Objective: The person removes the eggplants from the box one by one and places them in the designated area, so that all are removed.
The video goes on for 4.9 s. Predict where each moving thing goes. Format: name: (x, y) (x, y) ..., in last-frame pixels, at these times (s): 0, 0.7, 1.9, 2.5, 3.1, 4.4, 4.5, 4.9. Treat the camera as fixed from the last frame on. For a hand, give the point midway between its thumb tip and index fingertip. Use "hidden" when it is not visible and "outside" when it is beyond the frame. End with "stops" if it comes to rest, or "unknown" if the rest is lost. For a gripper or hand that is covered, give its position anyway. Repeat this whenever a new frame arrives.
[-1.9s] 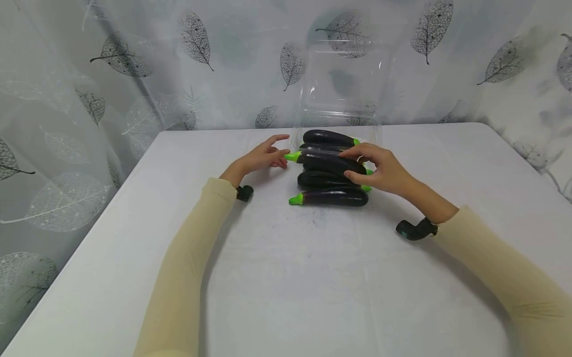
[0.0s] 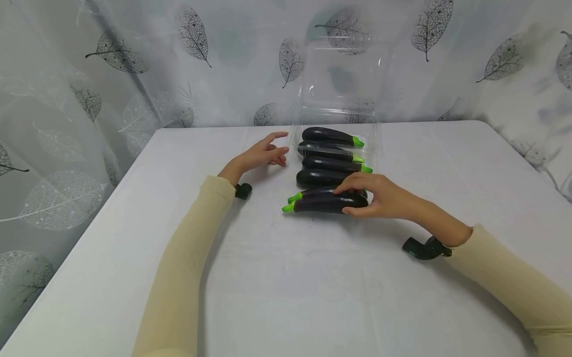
right hand: (344, 204) (344, 210) (344, 215) (345, 209) (347, 205) (346, 156) (344, 153) (344, 140)

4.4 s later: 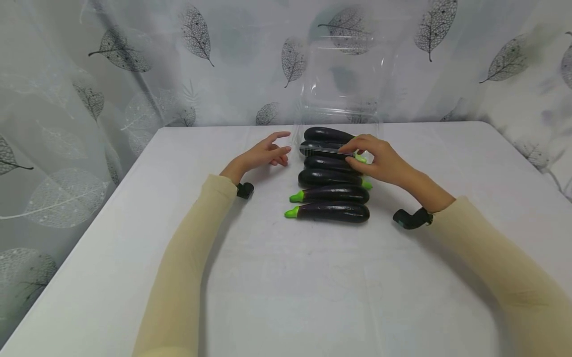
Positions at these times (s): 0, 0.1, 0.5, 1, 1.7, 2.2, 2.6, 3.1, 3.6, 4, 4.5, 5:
dark purple eggplant with green stem: (333, 135) (333, 135) (333, 135) (333, 135) (333, 135) (332, 137) (330, 138) (329, 137) (327, 134) (327, 134) (327, 131) (322, 138)
right hand: (348, 156) (347, 153) (347, 140) (343, 136) (341, 134) (343, 138) (341, 139) (341, 138) (340, 136) (340, 137) (341, 135) (337, 141)

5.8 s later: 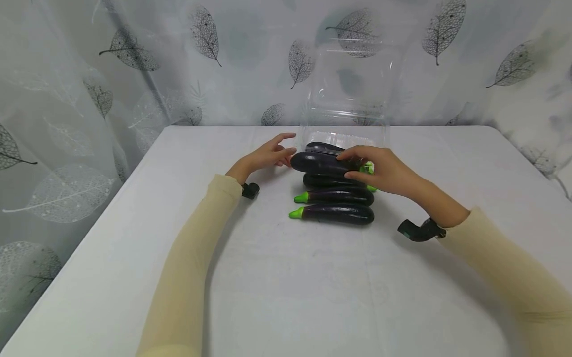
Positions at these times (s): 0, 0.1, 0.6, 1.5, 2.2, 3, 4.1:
dark purple eggplant with green stem: (329, 165) (330, 170) (332, 196) (337, 230) (335, 236) (337, 236) (338, 230)
right hand: (345, 169) (347, 173) (351, 199) (353, 233) (351, 241) (353, 239) (362, 200)

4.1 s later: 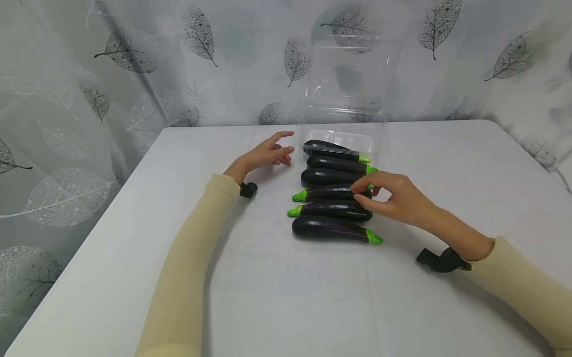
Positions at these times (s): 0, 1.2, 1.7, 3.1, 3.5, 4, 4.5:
dark purple eggplant with green stem: (335, 151) (335, 151) (335, 151) (334, 141) (333, 135) (333, 129) (331, 127)
right hand: (359, 198) (344, 144) (345, 143) (342, 141) (343, 134) (345, 129) (344, 129)

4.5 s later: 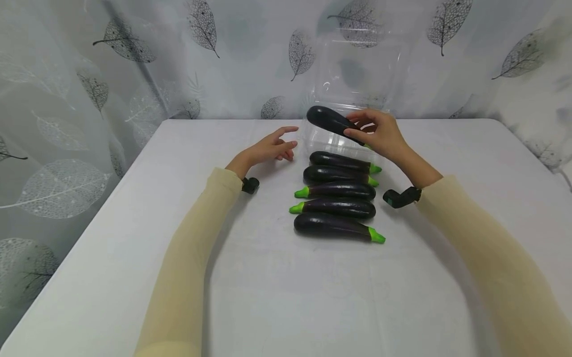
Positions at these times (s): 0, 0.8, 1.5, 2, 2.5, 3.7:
dark purple eggplant with green stem: (337, 123) (335, 136) (330, 159) (332, 190) (332, 228) (340, 248)
right hand: (349, 125) (348, 137) (344, 161) (347, 192) (347, 230) (351, 250)

